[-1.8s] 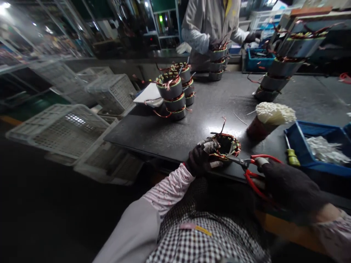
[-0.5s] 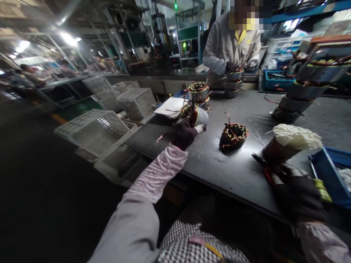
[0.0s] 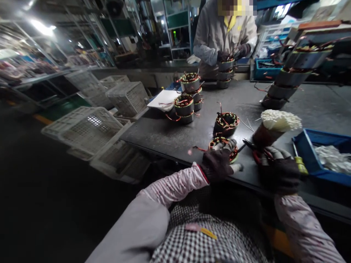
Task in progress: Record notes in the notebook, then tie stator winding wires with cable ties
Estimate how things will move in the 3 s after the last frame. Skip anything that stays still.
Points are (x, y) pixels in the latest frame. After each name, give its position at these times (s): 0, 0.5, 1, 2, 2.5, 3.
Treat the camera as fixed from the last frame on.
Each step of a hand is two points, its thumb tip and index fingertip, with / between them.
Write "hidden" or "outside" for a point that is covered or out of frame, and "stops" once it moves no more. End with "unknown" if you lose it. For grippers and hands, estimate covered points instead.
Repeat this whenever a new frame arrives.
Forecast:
wound motor stator: (223, 149) (227, 151) (225, 151) (228, 149) stops
left hand: (238, 168)/(234, 149) (229, 163)/(237, 155) (231, 165)/(226, 160) (235, 159)/(232, 146) (232, 158)/(230, 144) (231, 156)/(230, 145)
right hand: (261, 156)/(263, 149) (250, 146)/(249, 145) (272, 124)/(274, 123) unknown

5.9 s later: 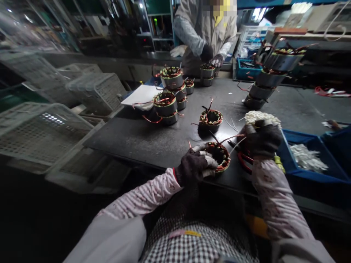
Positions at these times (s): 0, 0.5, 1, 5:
left hand: (218, 172)/(217, 168) (221, 163)/(217, 162) (220, 158)/(219, 154) (214, 156)/(216, 147)

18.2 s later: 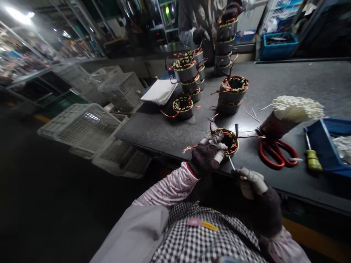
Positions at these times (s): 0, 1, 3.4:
left hand: (224, 150)/(226, 146) (224, 149)/(222, 139) (217, 154)/(223, 152)

